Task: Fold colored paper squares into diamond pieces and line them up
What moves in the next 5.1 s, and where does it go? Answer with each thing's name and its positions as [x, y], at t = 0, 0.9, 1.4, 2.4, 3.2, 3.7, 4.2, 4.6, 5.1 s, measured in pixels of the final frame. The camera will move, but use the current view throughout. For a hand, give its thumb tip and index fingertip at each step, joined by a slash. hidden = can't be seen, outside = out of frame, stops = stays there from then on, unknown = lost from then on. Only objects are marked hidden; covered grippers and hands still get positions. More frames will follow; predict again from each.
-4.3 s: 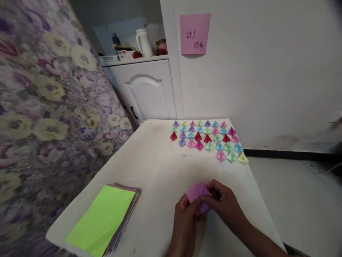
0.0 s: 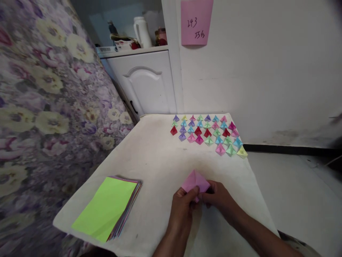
pink folded paper piece: [196, 184] [206, 193] [207, 194] [201, 191] [203, 191] [205, 188] [206, 188] [201, 187] [197, 185]
left hand: [199, 187]/[198, 189] [209, 196]/[208, 194] [208, 197]/[200, 180] [201, 190]/[198, 191] [197, 186]/[198, 194] [192, 181]/[196, 186] [198, 185]/[199, 189] [205, 192]/[203, 195] [200, 187]/[200, 186]
right hand: [197, 195]/[198, 194] [205, 185]/[205, 189] [207, 190]/[208, 190] [201, 190]/[204, 191] [204, 185]/[208, 189] [204, 185]/[209, 189] [203, 185]/[208, 190] [203, 187]/[207, 190] [204, 186]/[206, 180]

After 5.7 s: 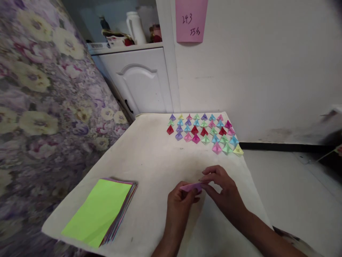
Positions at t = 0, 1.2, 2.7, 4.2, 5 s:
right hand: [205, 184]/[201, 183] [205, 187]/[201, 187] [204, 188]/[200, 190] [207, 189]/[201, 189] [204, 190]/[196, 188]

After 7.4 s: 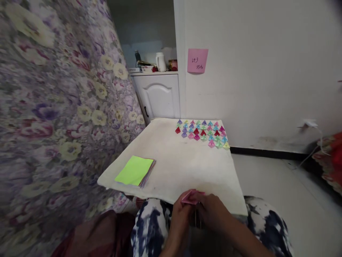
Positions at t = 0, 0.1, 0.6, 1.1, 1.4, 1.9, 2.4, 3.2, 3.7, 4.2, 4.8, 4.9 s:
pink folded paper piece: [190, 198] [191, 204] [201, 225] [202, 231] [206, 239] [210, 254] [209, 252] [203, 229] [205, 232] [211, 230] [209, 232] [209, 233]
left hand: [197, 203]/[198, 191] [197, 213]/[199, 197] [204, 241]/[205, 214] [200, 248]/[196, 213] [192, 231]/[204, 230] outside outside/[202, 255] [204, 234]/[204, 232] [212, 238]/[211, 240] [211, 231]/[215, 236] [217, 242]/[216, 243] [217, 241]/[215, 238]
right hand: [199, 205]/[189, 201] [198, 212]/[188, 209] [205, 235]/[194, 236] [208, 246]/[204, 251] [215, 255]/outside outside outside [206, 239]/[204, 230] [207, 230]/[207, 233] [213, 223]/[213, 229] stops

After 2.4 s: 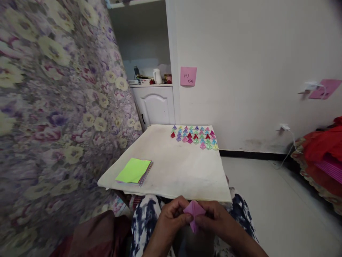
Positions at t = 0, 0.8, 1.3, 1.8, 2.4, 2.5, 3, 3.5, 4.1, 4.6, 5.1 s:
pink folded paper piece: [194, 213] [191, 202] [193, 204] [197, 203] [196, 205] [196, 206] [196, 204] [193, 202] [196, 205] [195, 205] [194, 203]
left hand: [192, 218]/[190, 217] [191, 204]/[192, 206] [197, 207]/[197, 210] [196, 202]/[201, 208] [201, 211]/[201, 214] [201, 209]/[201, 211] [201, 209]/[201, 211] [199, 206]/[199, 206] [202, 207]/[203, 214] [198, 207]/[202, 208] [192, 204]/[199, 208]
right hand: [195, 221]/[195, 228] [193, 206]/[192, 203] [193, 201]/[195, 206] [198, 196]/[199, 203] [197, 198]/[199, 204] [196, 197]/[199, 204] [197, 201]/[200, 206] [201, 200]/[202, 198] [201, 206]/[201, 208] [206, 212]/[197, 210] [206, 213]/[194, 209]

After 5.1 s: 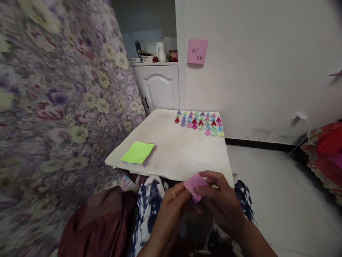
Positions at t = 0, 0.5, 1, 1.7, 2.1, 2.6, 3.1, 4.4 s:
pink folded paper piece: [196, 186] [191, 183] [198, 183] [201, 188] [203, 190] [205, 196] [199, 190] [195, 185]
left hand: [195, 187]/[201, 191] [192, 184]/[195, 189] [199, 187]/[200, 190] [202, 190]/[201, 192] [202, 191]/[204, 192] [205, 197]/[204, 198] [200, 191]/[200, 190] [200, 191]/[197, 191]
right hand: [208, 196]/[197, 192] [207, 198]/[198, 191] [200, 187]/[205, 193] [200, 181]/[203, 185] [203, 182]/[202, 183] [201, 184]/[203, 186] [203, 185]/[201, 184] [200, 190]/[202, 188]

